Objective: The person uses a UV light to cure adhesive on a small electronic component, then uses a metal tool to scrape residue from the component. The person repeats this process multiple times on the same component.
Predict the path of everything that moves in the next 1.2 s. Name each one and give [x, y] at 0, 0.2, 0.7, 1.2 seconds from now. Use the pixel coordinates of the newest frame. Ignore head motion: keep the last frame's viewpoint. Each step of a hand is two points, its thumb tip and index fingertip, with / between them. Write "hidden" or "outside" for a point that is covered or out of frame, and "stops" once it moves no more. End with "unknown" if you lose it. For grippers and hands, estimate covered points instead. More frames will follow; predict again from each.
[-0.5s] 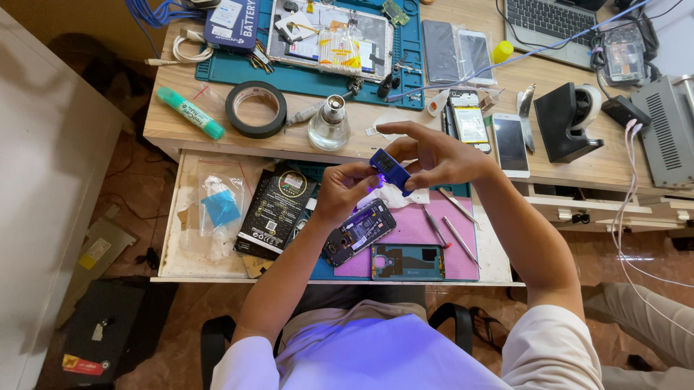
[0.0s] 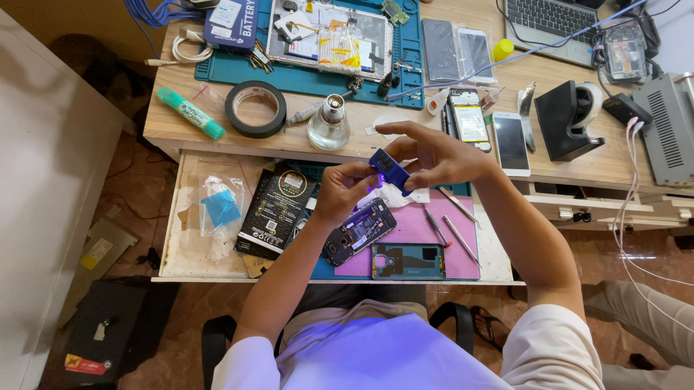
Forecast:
right hand: [407, 192]/[376, 131] [407, 192]/[376, 138] [403, 188]/[377, 153] [405, 191]/[384, 160]

